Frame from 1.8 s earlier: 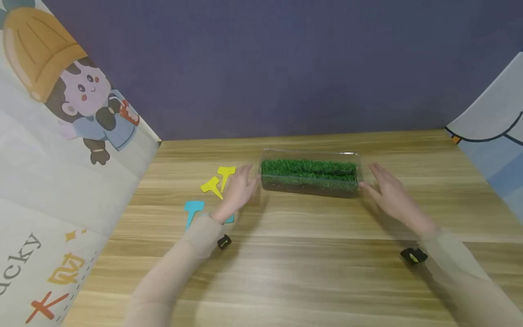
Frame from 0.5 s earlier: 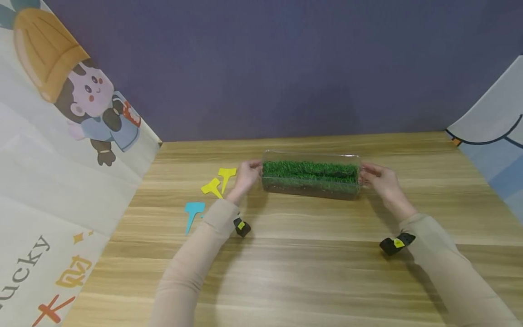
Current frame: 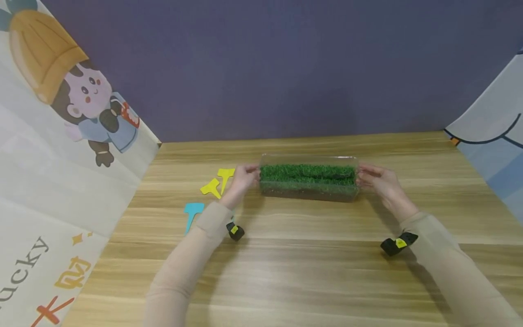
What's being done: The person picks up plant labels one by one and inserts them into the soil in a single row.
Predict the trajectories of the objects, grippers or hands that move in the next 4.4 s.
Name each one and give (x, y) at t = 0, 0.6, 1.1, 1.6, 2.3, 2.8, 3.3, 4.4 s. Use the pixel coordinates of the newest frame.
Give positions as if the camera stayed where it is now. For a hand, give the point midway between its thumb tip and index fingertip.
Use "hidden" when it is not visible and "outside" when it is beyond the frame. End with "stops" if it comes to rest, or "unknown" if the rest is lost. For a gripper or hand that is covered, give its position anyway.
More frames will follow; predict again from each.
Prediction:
clear planter box with artificial grass: (309, 178) (306, 182) (304, 189) (302, 193) stops
left hand: (260, 169) (256, 178) (253, 186) (252, 190) (251, 192) (251, 193) (245, 189) (219, 181)
right hand: (363, 169) (363, 174) (360, 181) stops

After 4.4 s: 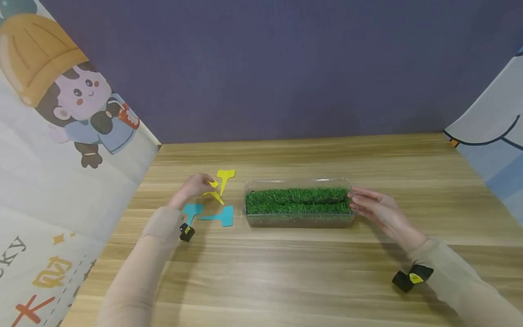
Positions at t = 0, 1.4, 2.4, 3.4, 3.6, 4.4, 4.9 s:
yellow T-shaped plant label: (212, 191) (212, 191) (215, 190) (212, 185) (212, 184) (226, 175) (234, 167)
left hand: (215, 186) (217, 188) (215, 186) (212, 177) (214, 175) (228, 167) (236, 160)

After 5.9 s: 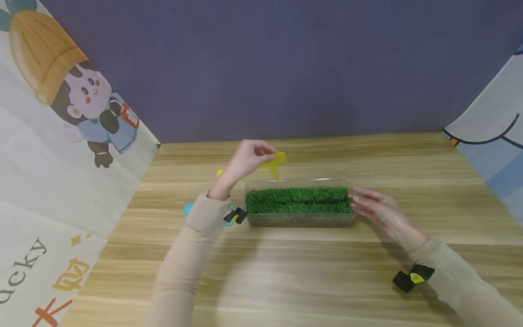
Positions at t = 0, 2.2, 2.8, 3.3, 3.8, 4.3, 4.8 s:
yellow T-shaped plant label: (274, 163) (343, 188) (343, 190) (344, 182) (343, 189) (336, 213) (334, 217)
left hand: (279, 155) (353, 181) (352, 186) (353, 177) (352, 185) (345, 209) (344, 215)

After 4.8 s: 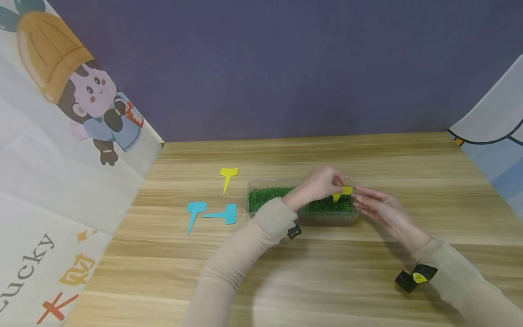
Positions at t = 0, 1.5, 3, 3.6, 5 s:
left hand: (349, 190) (298, 172) (247, 163) (237, 165) (235, 173)
right hand: (361, 195) (364, 183) (365, 183) (363, 188) (361, 193)

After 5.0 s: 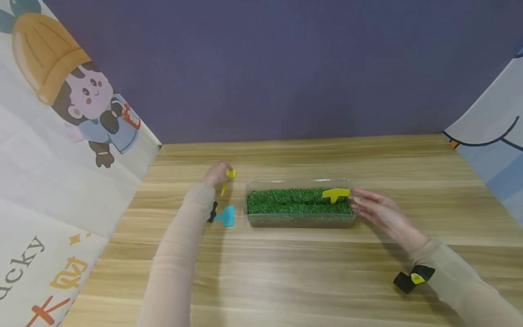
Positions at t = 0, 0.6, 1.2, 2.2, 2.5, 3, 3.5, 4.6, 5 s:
yellow T-shaped plant label: (228, 177) (228, 178) (227, 180) (234, 168) (237, 166) (239, 161) (243, 157) (274, 160) (288, 166)
left hand: (233, 175) (230, 177) (226, 175) (233, 159) (236, 158) (239, 153) (243, 149) (276, 153) (290, 160)

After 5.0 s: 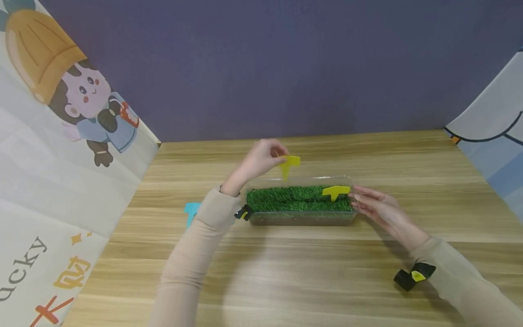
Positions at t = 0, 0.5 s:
yellow T-shaped plant label: (288, 164) (300, 172)
left hand: (290, 157) (303, 165)

